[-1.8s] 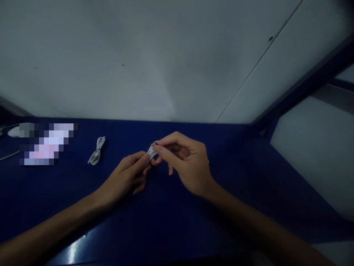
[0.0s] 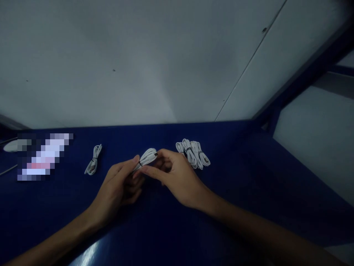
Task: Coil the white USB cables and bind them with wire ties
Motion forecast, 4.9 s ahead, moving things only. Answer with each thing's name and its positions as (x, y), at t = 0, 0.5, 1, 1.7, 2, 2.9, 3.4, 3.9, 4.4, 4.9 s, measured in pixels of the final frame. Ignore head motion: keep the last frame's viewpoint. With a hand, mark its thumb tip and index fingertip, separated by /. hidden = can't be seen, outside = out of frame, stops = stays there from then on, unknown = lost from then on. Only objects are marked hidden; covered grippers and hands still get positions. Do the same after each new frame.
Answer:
coiled white USB cable: (144, 160) (144, 163) (145, 159) (142, 170) (141, 169) (138, 174) (144, 159) (146, 168) (145, 163) (146, 157)
black wire tie: (140, 163) (141, 165) (143, 162) (146, 162) (145, 164) (143, 168) (145, 164) (148, 161) (149, 159) (147, 161)
left hand: (142, 155)/(133, 180) (144, 157)/(133, 183) (144, 157)/(147, 168) (148, 158)/(143, 151) (145, 158)/(146, 158) (149, 160)/(151, 152) (150, 163)/(156, 156) (150, 159)/(146, 145) (152, 166)/(154, 154) (149, 158)/(150, 153)
right hand: (139, 168)/(144, 167) (141, 170)/(138, 180) (143, 164)/(144, 172) (150, 164)/(152, 176) (149, 166)/(149, 178) (146, 168)/(153, 180) (148, 158)/(154, 166) (149, 161)/(153, 172) (150, 157)/(156, 167) (150, 161)/(157, 171)

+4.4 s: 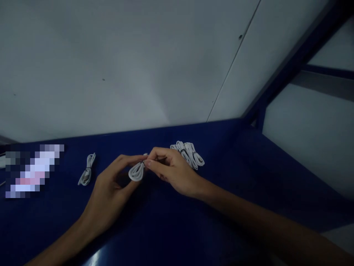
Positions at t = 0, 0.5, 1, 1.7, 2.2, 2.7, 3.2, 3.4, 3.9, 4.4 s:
coiled white USB cable: (139, 168) (140, 162) (139, 169) (144, 164) (145, 160) (149, 163) (143, 169) (145, 175) (153, 185) (142, 157)
black wire tie: (143, 163) (141, 166) hidden hidden hidden hidden hidden hidden (150, 184) (140, 158)
left hand: (146, 170)/(147, 158) (143, 163)/(144, 158) (144, 169)/(149, 159) (145, 169)/(152, 162) (143, 167)/(146, 161) (144, 168)/(154, 162) (145, 169)/(146, 168) (147, 175)/(149, 177) (146, 183)/(144, 186) (138, 160)/(139, 162)
right hand: (143, 162)/(150, 171) (144, 165)/(151, 175) (145, 162)/(147, 172) (146, 161)/(153, 174) (152, 172)/(145, 176) (162, 176)/(150, 173) (154, 168)/(149, 178) (146, 171)/(149, 175) (146, 179)/(155, 177) (142, 163)/(146, 166)

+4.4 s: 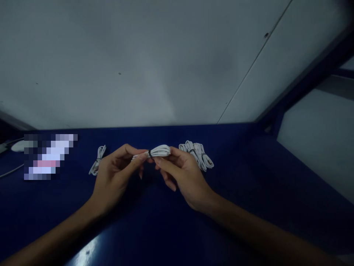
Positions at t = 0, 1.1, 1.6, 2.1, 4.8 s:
coiled white USB cable: (152, 153) (157, 153) (157, 156) (158, 160) (153, 162)
right hand: (153, 158)/(155, 162) (156, 147)/(169, 166) (155, 150)/(164, 165) (150, 161)/(152, 164) (147, 159)/(154, 167)

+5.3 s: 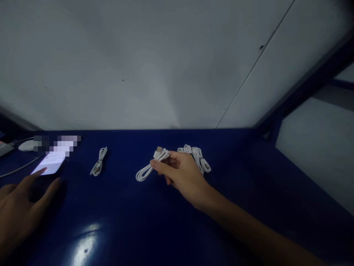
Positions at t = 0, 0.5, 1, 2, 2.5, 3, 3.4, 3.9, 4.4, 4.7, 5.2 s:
coiled white USB cable: (153, 165) (151, 168) (158, 158) (171, 143) (202, 150) (198, 156) (199, 157) (202, 156) (200, 157) stops
coiled white USB cable: (99, 162) (99, 162) (99, 162) (99, 162) (99, 162) (99, 162) (99, 162) (99, 162) (99, 162) (99, 162) (115, 162)
right hand: (148, 163)/(152, 169) (146, 169)/(149, 171) (151, 159)/(157, 160) (167, 139)/(168, 142) (196, 147)/(200, 154) (194, 151)/(196, 153) (195, 148)/(199, 149) (199, 149)/(198, 147) (199, 144)/(201, 145) (200, 147)/(200, 149) (200, 146)/(202, 148)

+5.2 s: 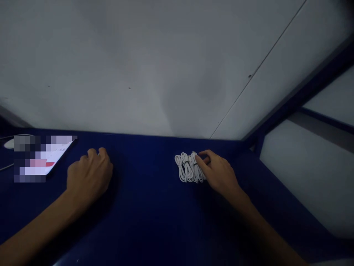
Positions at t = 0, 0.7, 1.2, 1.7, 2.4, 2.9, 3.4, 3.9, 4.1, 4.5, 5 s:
coiled white USB cable: (115, 166) (143, 168) (146, 170) (147, 173) (146, 182) (152, 193) (151, 190) (153, 187) (153, 189) (153, 188) (151, 184)
left hand: (110, 158)/(106, 161) (146, 169)/(154, 157) (154, 174)/(151, 168) (151, 166)/(147, 150) (151, 169)/(156, 157) (156, 176)/(162, 174) (155, 175)/(159, 170) (154, 173)/(159, 165) (156, 176)/(159, 171) (155, 174)/(159, 171) (154, 177)/(160, 171)
right hand: (197, 155)/(199, 157) (198, 155)/(199, 153) (200, 155)/(197, 148) (187, 169)/(178, 168) (144, 183)/(153, 193) (150, 190)/(153, 196) (154, 182)/(152, 194) (151, 185)/(156, 192) (149, 184)/(153, 190) (156, 185)/(156, 194) (155, 177)/(158, 188)

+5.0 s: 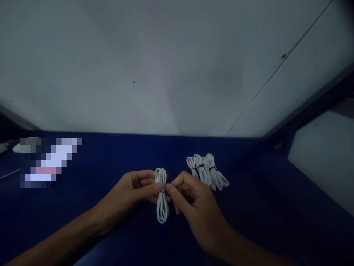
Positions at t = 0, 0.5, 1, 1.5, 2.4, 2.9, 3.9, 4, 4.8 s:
coiled white USB cable: (161, 194) (157, 194) (156, 197) (157, 192) (156, 186) (155, 189) (156, 188) (154, 185) (159, 194)
left hand: (164, 185)/(171, 177) (164, 185)/(170, 182) (167, 185)/(173, 183) (165, 187)/(169, 183) (159, 180)/(164, 176) (163, 179)/(168, 177) (162, 182)/(163, 177) (160, 177)/(161, 176) (165, 188)/(168, 181)
right hand: (166, 186)/(170, 199) (165, 191)/(164, 188) (166, 196)/(164, 199) (168, 190)/(169, 197) (171, 181)/(168, 188) (170, 180)/(169, 189) (173, 180)/(173, 191) (171, 184)/(171, 195) (169, 190)/(169, 196)

